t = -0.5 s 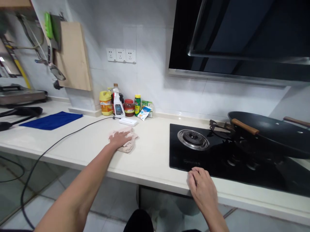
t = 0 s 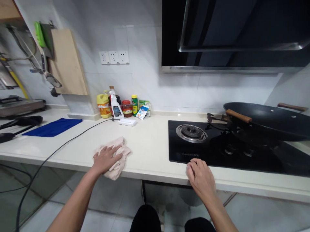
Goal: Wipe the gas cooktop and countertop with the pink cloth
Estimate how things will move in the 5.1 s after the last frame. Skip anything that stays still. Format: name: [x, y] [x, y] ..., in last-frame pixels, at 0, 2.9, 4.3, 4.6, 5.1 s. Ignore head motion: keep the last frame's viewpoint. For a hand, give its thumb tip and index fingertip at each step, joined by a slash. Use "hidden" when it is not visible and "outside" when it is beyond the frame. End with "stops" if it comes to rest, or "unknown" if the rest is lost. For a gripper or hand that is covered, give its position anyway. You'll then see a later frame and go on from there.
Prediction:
pink cloth: [114, 158] [104, 150] [182, 165] [202, 164] [193, 156]
left hand: [120, 154]/[120, 147] [111, 145]/[108, 141] [188, 162]/[189, 155] [218, 171]/[214, 149] [209, 161]/[203, 147]
right hand: [190, 166]/[188, 166] [189, 171]/[187, 167] [215, 157]/[212, 157] [219, 157]/[216, 158] [218, 157]/[216, 156]

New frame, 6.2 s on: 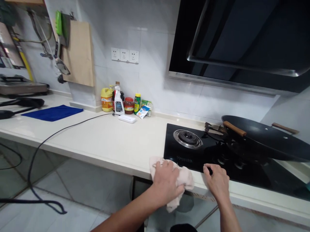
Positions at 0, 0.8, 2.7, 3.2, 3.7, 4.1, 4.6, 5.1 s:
pink cloth: [171, 180] [122, 162] [148, 135] [163, 126] [165, 135] [174, 156] [184, 169] [172, 165]
left hand: [184, 187]/[178, 173] [127, 158]/[126, 151] [154, 133]/[152, 129] [166, 125]/[164, 122] [170, 135]/[169, 131] [182, 162]/[187, 156] [196, 181]/[197, 155] [156, 155]/[158, 148]

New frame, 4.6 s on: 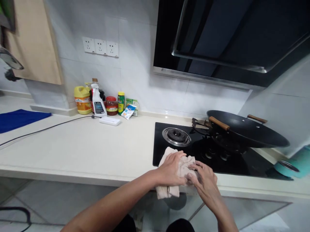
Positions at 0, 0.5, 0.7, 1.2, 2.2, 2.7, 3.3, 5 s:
pink cloth: [175, 171] [162, 168] [156, 170] [201, 166] [195, 135] [177, 126] [160, 129] hidden
left hand: [187, 184]/[187, 155] [144, 160]/[146, 152] [144, 161]/[147, 153] [148, 166]/[148, 155] [145, 171]/[148, 155] [145, 171]/[148, 155] [145, 167]/[147, 156] [147, 166]/[147, 155]
right hand: [190, 174]/[190, 166] [152, 173]/[154, 156] [152, 171]/[147, 161] [198, 165]/[195, 158] [191, 130]/[194, 130] [172, 123]/[175, 123] [154, 133]/[156, 127] unknown

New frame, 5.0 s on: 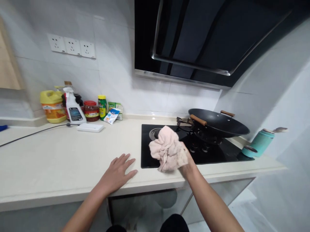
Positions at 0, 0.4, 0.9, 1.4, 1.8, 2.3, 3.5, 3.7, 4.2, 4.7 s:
pink cloth: hidden [167, 156] [167, 156] [156, 151] [177, 141] hidden [156, 127] [151, 129] [148, 140] [149, 152]

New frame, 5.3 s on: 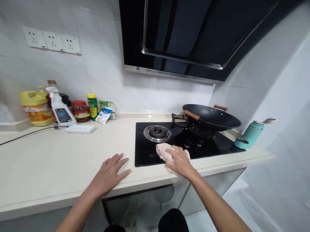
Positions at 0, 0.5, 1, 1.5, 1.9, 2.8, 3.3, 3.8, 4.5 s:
pink cloth: [170, 155] [222, 175] [218, 165] [215, 156] [211, 154] [173, 140] [170, 127] [143, 126] [147, 150]
left hand: [129, 171]/[128, 159] [128, 170]/[128, 159] [128, 170]/[128, 159] [126, 170]/[128, 159] [127, 170]/[128, 159] [128, 172]/[128, 160] [127, 178]/[130, 160] unknown
right hand: [167, 162]/[164, 153] [216, 169]/[213, 162] unknown

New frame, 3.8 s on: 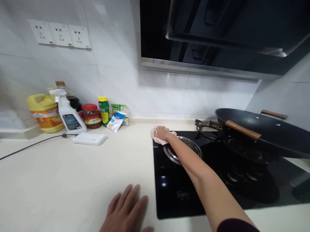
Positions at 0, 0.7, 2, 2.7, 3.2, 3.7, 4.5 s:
pink cloth: [161, 135] [173, 181] [208, 162] [200, 147] [195, 139] [170, 134] [179, 168]
right hand: [155, 134]/[155, 131] [160, 187]/[159, 172] [200, 154]/[198, 147] unknown

